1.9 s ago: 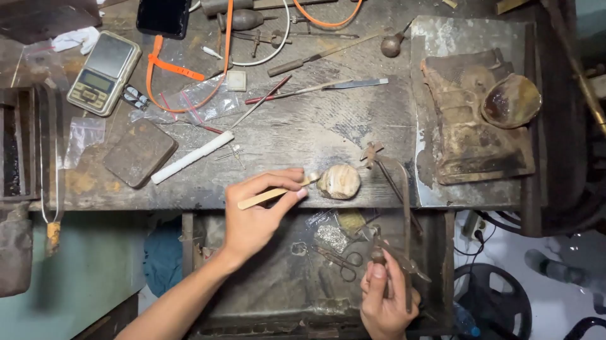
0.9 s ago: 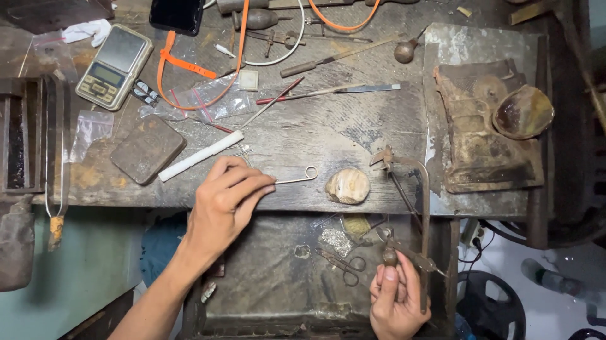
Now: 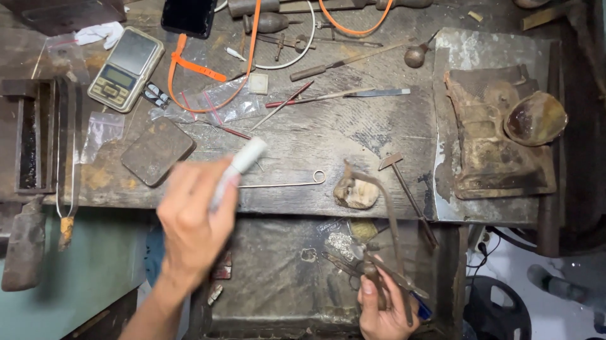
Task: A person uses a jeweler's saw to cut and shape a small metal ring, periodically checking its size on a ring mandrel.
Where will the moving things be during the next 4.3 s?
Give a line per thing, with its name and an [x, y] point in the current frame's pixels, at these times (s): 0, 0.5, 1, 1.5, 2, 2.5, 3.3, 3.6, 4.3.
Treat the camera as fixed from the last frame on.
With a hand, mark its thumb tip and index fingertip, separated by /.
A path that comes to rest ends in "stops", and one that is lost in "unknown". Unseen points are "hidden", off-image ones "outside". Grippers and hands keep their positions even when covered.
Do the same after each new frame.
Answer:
jeweler's saw: [395, 247] [348, 259] [418, 249] [376, 232] [363, 225] [360, 222] [356, 221] [354, 218] [356, 227]
metal strip with ring-curled end: [282, 184] [282, 184] [302, 183] [349, 183] [347, 187] [348, 188] [341, 189] stops
white wax stick: [235, 172] [297, 229] [206, 154] stops
left hand: [231, 176]/[229, 159] [289, 238]/[299, 223] [305, 195]/[298, 175] [343, 193]/[343, 184] [342, 197]/[337, 198] [343, 198]/[340, 190] [336, 195]/[334, 185] [336, 196]/[331, 189] [332, 192]/[330, 190]
right hand: [367, 281]/[376, 266] [340, 288]/[346, 277] [377, 280]/[393, 263] [372, 264]/[373, 254] [362, 256]/[370, 244] [362, 252]/[367, 241] [356, 249]/[360, 241] [354, 249]/[362, 236] [358, 259]/[365, 245]

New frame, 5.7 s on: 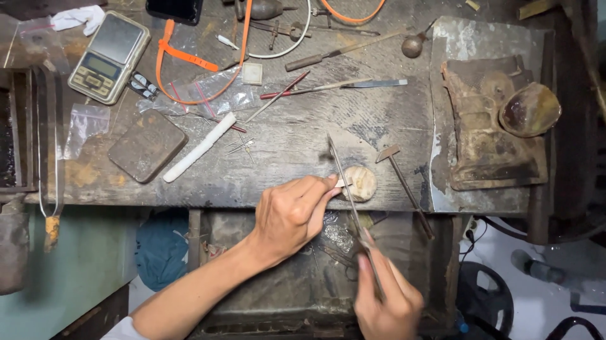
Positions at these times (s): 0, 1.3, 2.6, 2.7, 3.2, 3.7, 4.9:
right hand: [362, 257]/[367, 244] [367, 263]/[364, 254] [370, 266]/[369, 252] [370, 263]/[370, 246] [364, 260]/[365, 237] [358, 250]/[359, 226] [368, 262]/[371, 244]

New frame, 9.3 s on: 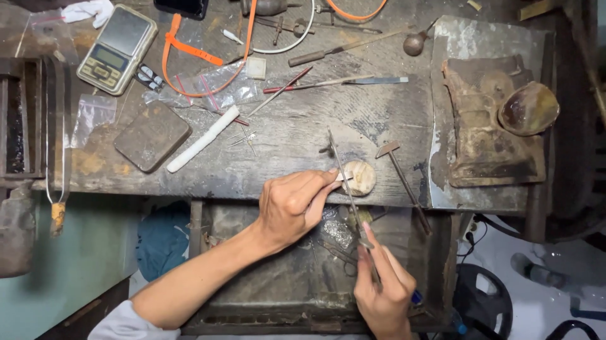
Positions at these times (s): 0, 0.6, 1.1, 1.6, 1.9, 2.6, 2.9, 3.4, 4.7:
jeweler's saw: [358, 221] [358, 221] [360, 228] [363, 234] [362, 233] [366, 235] [360, 231] [362, 231] [367, 236]
right hand: [359, 249]/[367, 229] [363, 254]/[369, 235] [367, 256]/[368, 239] [366, 266]/[371, 256] [363, 262]/[367, 244] [369, 265]/[372, 250] [368, 259]/[369, 245] [367, 262]/[370, 243] [371, 268]/[377, 251]

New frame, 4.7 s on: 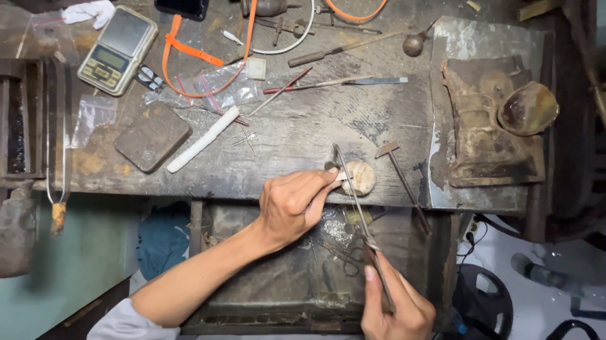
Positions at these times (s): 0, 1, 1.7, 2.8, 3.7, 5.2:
jeweler's saw: [367, 236] [358, 222] [363, 232] [364, 228] [360, 224] [358, 221]
right hand: [371, 269]/[378, 251] [364, 255]/[369, 234] [365, 266]/[371, 255] [365, 260]/[372, 250] [365, 255]/[372, 236] [360, 249]/[367, 230]

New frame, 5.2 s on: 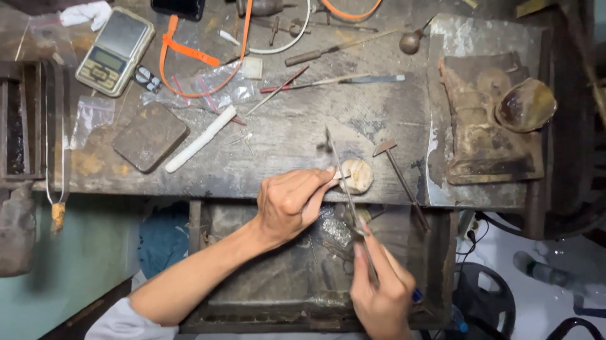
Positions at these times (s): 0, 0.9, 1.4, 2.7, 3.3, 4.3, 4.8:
jeweler's saw: [356, 219] [357, 222] [363, 234] [356, 221] [395, 231] [398, 169] [398, 169]
metal strip with ring-curled end: [340, 174] [340, 175] [340, 174] [340, 174] [341, 174] [363, 203] [363, 209]
left hand: [333, 178]/[332, 177] [333, 179]/[331, 178] [335, 180]/[333, 177] [334, 177]/[333, 177] [335, 179]/[331, 180] [341, 205]/[351, 203] [355, 210]/[350, 212]
right hand: [358, 247]/[364, 228] [358, 251]/[364, 231] [369, 268]/[372, 255] [358, 251]/[364, 235] [390, 247]/[403, 234] [362, 208]/[367, 191] [363, 209]/[360, 198]

